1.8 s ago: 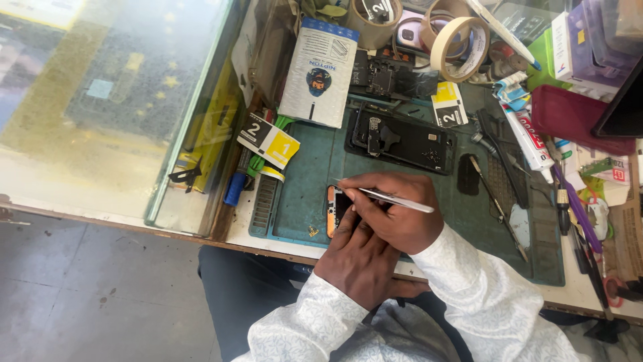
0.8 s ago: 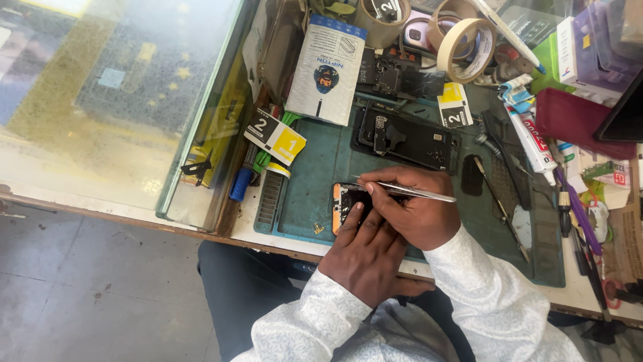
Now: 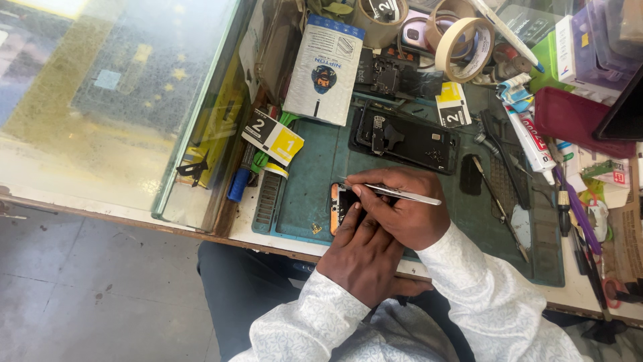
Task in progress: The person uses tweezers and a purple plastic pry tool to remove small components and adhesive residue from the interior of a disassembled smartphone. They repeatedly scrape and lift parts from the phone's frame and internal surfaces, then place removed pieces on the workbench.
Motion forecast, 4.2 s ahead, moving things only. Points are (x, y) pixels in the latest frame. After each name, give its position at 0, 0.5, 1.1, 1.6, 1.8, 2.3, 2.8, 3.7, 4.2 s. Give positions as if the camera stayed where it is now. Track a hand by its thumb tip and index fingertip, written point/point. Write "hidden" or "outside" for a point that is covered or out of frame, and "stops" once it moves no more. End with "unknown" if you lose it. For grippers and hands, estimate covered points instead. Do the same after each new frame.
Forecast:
silver perforated tweezers: (394, 192) (402, 190) (433, 192) (435, 194) (440, 194) (481, 199) (492, 196) (488, 198) (480, 197)
left hand: (427, 288)/(395, 229) (429, 285)/(395, 226) (431, 286)/(406, 215) (432, 283)/(406, 215) (432, 283)/(407, 213) (434, 285)/(412, 214) stops
right hand: (358, 191)/(354, 178) (367, 188)/(363, 176) (401, 189)/(393, 178) (401, 190)/(397, 178) (409, 191)/(405, 181) (447, 195)/(443, 184) (454, 191)/(450, 183) (455, 194)/(448, 184) (450, 197)/(445, 185)

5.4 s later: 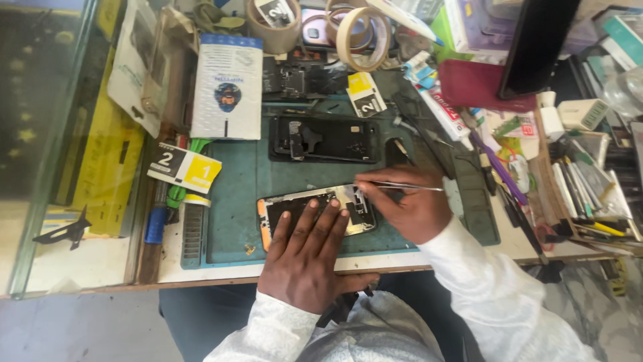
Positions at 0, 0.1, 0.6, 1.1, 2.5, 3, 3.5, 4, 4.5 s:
phone frame with orange end: (316, 215) (320, 216) (323, 214) (331, 213) (341, 220) (341, 237) (368, 259) (376, 265) (370, 264)
silver perforated tweezers: (399, 185) (407, 184) (459, 199) (479, 231) stops
purple plastic brush: (498, 167) (498, 167) (498, 167) hidden (412, 185) (422, 197) (372, 265) (370, 274) (459, 219)
left hand: (375, 277)/(340, 213) (377, 277)/(343, 212) (380, 278)/(348, 214) (363, 268)/(346, 223) (313, 254)/(271, 175) (313, 271)/(303, 225) (355, 283)/(349, 238) (359, 292)/(351, 243) (349, 286)/(342, 244)
right hand: (368, 190)/(366, 180) (372, 186)/(371, 175) (435, 216)/(446, 198) (437, 156)/(448, 137) (396, 215)/(401, 184) (400, 236)/(398, 208) (407, 287)/(397, 254) (405, 293)/(391, 270) (472, 233)/(461, 219)

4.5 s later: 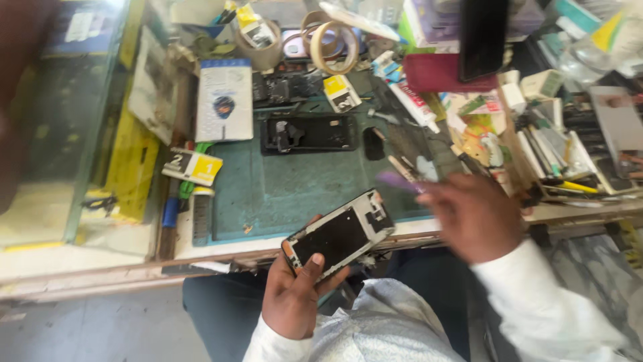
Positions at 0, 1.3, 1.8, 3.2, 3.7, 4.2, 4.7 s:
phone frame with orange end: (339, 235) (332, 220) (337, 205) (338, 199) (344, 196) (343, 200) (343, 214)
purple plastic brush: (417, 188) (416, 204) (347, 276) (352, 247) (352, 242) (355, 250) (410, 197)
left hand: (318, 253)/(315, 222) (308, 236)/(309, 207) (313, 227)/(308, 197) (293, 218)/(307, 188) (284, 218)/(314, 185) (307, 222)/(314, 191) (325, 234)/(316, 204)
right hand: (425, 196)/(414, 185) (431, 218)/(424, 201) (375, 265)/(369, 254) (371, 259)/(367, 242) (367, 254)/(363, 241) (374, 265)/(368, 249) (422, 206)/(422, 187)

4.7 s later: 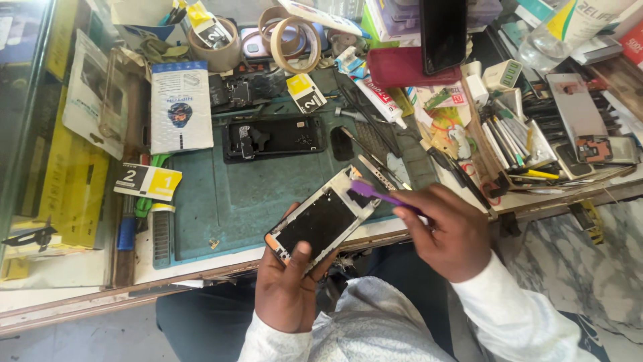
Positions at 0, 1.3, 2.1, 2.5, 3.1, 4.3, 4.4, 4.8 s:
phone frame with orange end: (323, 219) (300, 222) (297, 224) (302, 223) (307, 227) (325, 235) (327, 242) (361, 269)
purple plastic brush: (390, 199) (365, 185) (306, 221) (289, 233) (422, 180) (452, 154) (447, 138) (426, 130)
left hand: (304, 242)/(294, 210) (286, 241)/(272, 213) (286, 243)/(272, 220) (290, 247)/(276, 215) (259, 234)/(280, 212) (291, 244)/(294, 222) (289, 248)/(296, 225) (299, 273)/(315, 241)
right hand: (402, 207)/(401, 188) (371, 191)/(369, 182) (313, 230)/(312, 221) (299, 242)/(297, 229) (432, 216)/(419, 186) (462, 173)/(458, 150) (469, 167)/(460, 136) (431, 147)/(430, 128)

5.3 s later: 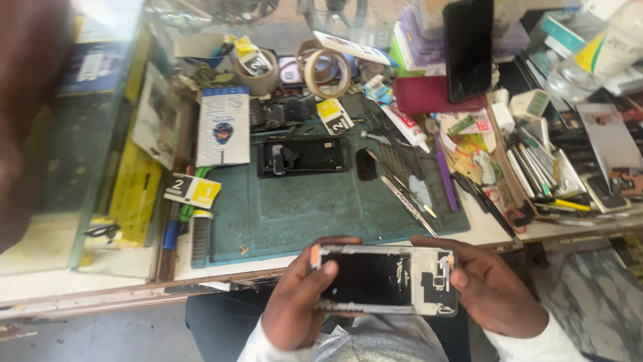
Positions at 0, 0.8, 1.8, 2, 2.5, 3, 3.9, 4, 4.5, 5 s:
phone frame with orange end: (384, 280) (385, 244) (376, 247) (378, 248) (379, 248) (332, 262) (346, 313) (347, 314) (341, 333) (349, 339)
silver perforated tweezers: (408, 206) (408, 206) (408, 206) (408, 206) (408, 206) (408, 206) (407, 181) (443, 181) (414, 290) (401, 288)
left hand: (331, 262)/(354, 242) (326, 228)/(340, 212) (316, 230)/(332, 212) (316, 234)/(331, 212) (325, 238)/(336, 214) (289, 253)/(321, 218) (308, 288)/(339, 258) (309, 285)/(341, 255) (291, 283)/(356, 258) (290, 278)/(376, 292)
right hand: (457, 277)/(423, 248) (423, 284)/(424, 247) (413, 292)/(419, 254) (415, 291)/(420, 253) (417, 284)/(417, 251) (369, 316)/(364, 275) (419, 206)/(422, 196) (435, 199)/(439, 188) (379, 286)/(386, 266) (358, 293)/(357, 283)

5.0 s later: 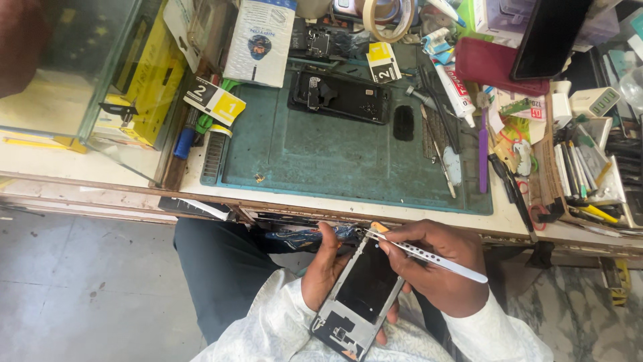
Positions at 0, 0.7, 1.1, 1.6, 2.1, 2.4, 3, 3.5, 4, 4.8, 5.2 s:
phone frame with orange end: (364, 294) (362, 295) (362, 298) (367, 298) (363, 273) (364, 271) (365, 272) (361, 278) (365, 276) (361, 253) (360, 254)
silver perforated tweezers: (429, 257) (430, 264) (429, 260) (434, 262) (504, 237) (489, 250) (434, 238) (434, 237) (431, 241) (472, 256) (470, 231)
left hand: (315, 222)/(400, 256) (318, 228)/(401, 256) (318, 231)/(399, 262) (319, 233)/(397, 267) (317, 204)/(392, 197) (341, 224)/(394, 195) (347, 220)/(390, 199) (341, 225)/(392, 241) (343, 225)/(391, 209) (329, 200)/(380, 177) (324, 198)/(377, 178)
right hand: (388, 251)/(388, 242) (391, 250)/(394, 239) (391, 255)/(391, 246) (397, 255)/(401, 248) (494, 219)/(474, 207) (468, 236)/(459, 221) (393, 226)/(396, 210) (392, 227)/(388, 213) (394, 230)/(396, 221) (449, 250)/(415, 235) (470, 229)/(438, 191)

